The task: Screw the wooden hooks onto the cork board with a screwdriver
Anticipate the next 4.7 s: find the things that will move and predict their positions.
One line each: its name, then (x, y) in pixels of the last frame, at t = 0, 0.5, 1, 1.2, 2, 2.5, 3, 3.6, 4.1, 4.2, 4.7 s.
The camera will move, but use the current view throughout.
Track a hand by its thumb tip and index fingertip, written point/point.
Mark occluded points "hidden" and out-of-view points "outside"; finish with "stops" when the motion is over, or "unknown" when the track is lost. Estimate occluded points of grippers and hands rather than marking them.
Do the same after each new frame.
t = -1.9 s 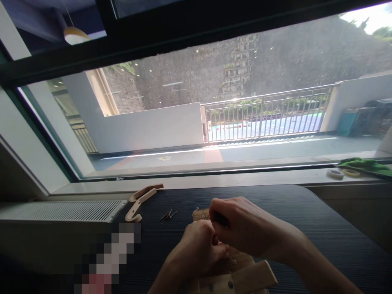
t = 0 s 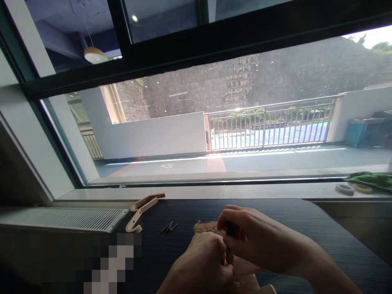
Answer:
left hand: (229, 266)/(228, 273) (227, 264)/(229, 270) (229, 265)/(229, 269) (228, 263)/(228, 266) (227, 272)/(231, 255) (114, 271)/(117, 260) (189, 252)/(195, 242) (230, 272)/(228, 272) (227, 268)/(224, 274) (227, 268)/(223, 275) (228, 264)/(228, 269)
right hand: (230, 240)/(225, 238) (227, 227)/(230, 233) (224, 230)/(227, 231) (226, 236)/(221, 231) (224, 232)/(228, 237) (222, 230)/(230, 235) (220, 231)/(230, 235) (222, 227)/(230, 234) (226, 225)/(230, 232) (226, 223)/(230, 231) (221, 229)/(223, 233)

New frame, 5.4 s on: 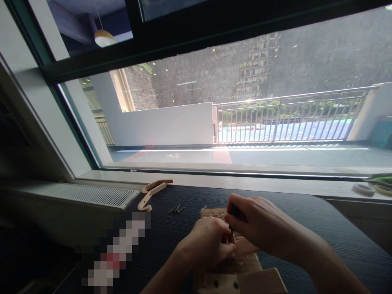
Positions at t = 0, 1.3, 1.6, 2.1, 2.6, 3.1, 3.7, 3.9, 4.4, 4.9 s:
right hand: (231, 216)/(234, 222) (226, 216)/(228, 214) (228, 212)/(232, 217) (226, 213)/(230, 217) (231, 213)/(230, 216) (233, 218)/(226, 220) (232, 215)/(225, 216) (227, 213)/(232, 219) (232, 211)/(231, 213) (234, 212)/(229, 216)

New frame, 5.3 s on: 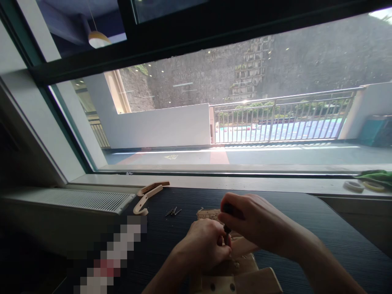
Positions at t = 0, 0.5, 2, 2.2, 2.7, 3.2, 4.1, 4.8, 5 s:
right hand: (223, 215)/(225, 215) (220, 214)/(226, 217) (221, 218)/(226, 218) (221, 216)/(222, 213) (224, 215)/(227, 214) (225, 212)/(230, 214) (225, 218)/(229, 223) (222, 217)/(226, 222) (221, 217)/(228, 218)

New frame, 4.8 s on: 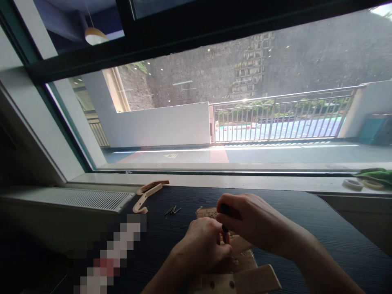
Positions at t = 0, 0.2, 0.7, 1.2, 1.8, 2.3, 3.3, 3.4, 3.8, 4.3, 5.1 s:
left hand: (231, 246)/(229, 250) (231, 246)/(229, 251) (231, 246)/(230, 250) (231, 246)/(229, 249) (231, 246)/(228, 249) (230, 245)/(229, 249) (222, 245)/(221, 243) (223, 254)/(221, 246) (227, 239)/(231, 244) (231, 247)/(233, 251) (229, 250)/(229, 251)
right hand: (222, 216)/(225, 220) (221, 215)/(227, 216) (221, 213)/(228, 216) (223, 215)/(227, 221) (224, 214)/(223, 216) (223, 215)/(223, 216) (223, 211)/(232, 215) stops

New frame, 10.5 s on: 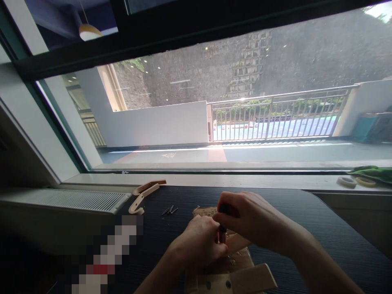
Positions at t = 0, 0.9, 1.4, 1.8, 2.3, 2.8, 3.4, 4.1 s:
right hand: (219, 217)/(225, 220) (222, 217)/(219, 218) (222, 220)/(217, 216) (220, 219)/(225, 222) (219, 215)/(220, 217) (221, 215)/(220, 219) (221, 216)/(219, 218) (217, 218)/(218, 221)

